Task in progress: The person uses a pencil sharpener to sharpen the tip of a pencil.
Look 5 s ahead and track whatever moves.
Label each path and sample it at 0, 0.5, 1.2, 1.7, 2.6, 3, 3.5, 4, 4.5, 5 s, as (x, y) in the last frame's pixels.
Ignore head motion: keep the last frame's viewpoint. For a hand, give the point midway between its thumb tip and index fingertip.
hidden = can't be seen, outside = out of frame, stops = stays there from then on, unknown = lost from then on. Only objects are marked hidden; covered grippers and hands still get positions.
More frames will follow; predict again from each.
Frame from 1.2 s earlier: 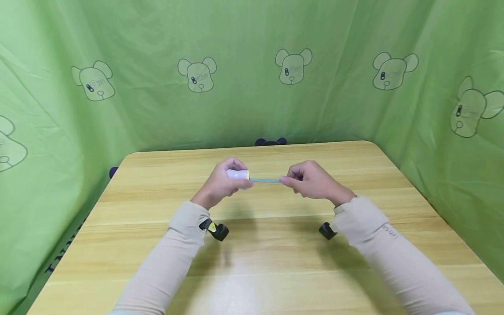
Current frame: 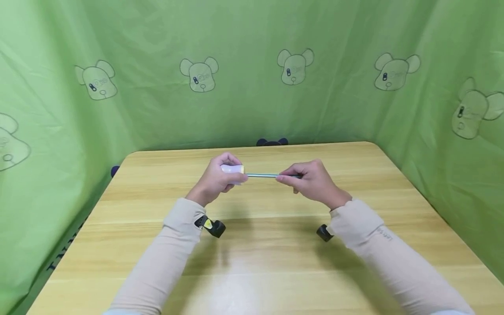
right hand: (290, 180) (297, 173) (294, 180) (298, 182) (297, 183) (294, 176) (300, 180) (298, 173) (297, 178) (299, 177)

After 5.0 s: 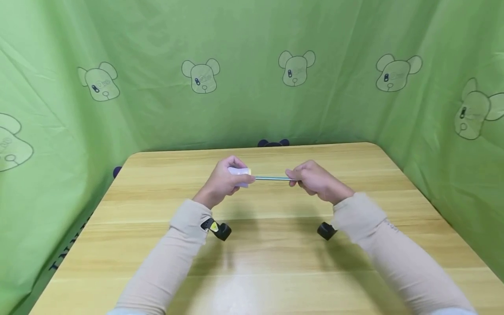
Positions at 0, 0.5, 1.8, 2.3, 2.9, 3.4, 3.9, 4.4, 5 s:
blue striped pencil: (280, 179) (278, 169) (278, 181) (277, 167) (277, 175) (275, 182) (275, 167) (276, 168) (273, 175)
right hand: (300, 177) (298, 166) (298, 180) (295, 165) (294, 175) (294, 182) (294, 164) (293, 167) (291, 177)

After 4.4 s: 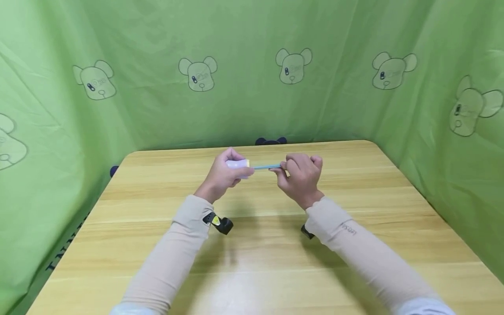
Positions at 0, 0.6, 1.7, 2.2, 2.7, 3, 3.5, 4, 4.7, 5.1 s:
right hand: (290, 165) (288, 175) (290, 164) (286, 174) (285, 169) (284, 160) (286, 162) (290, 163) (289, 168) (290, 175)

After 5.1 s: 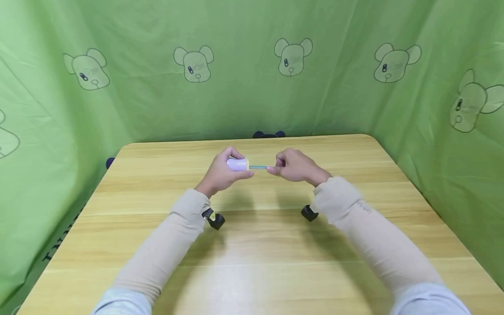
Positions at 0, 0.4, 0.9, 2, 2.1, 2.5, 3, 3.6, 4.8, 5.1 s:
lilac pencil sharpener: (238, 164) (233, 160) stops
blue striped pencil: (268, 167) (268, 158) (270, 161) (269, 156) (267, 158) (266, 160) (265, 165) (265, 162) stops
left hand: (259, 166) (254, 160) (258, 160) (256, 154) stops
right hand: (286, 170) (286, 155) (287, 159) (286, 153) (285, 155) (283, 158) (280, 168) (286, 160) (282, 159) (282, 163)

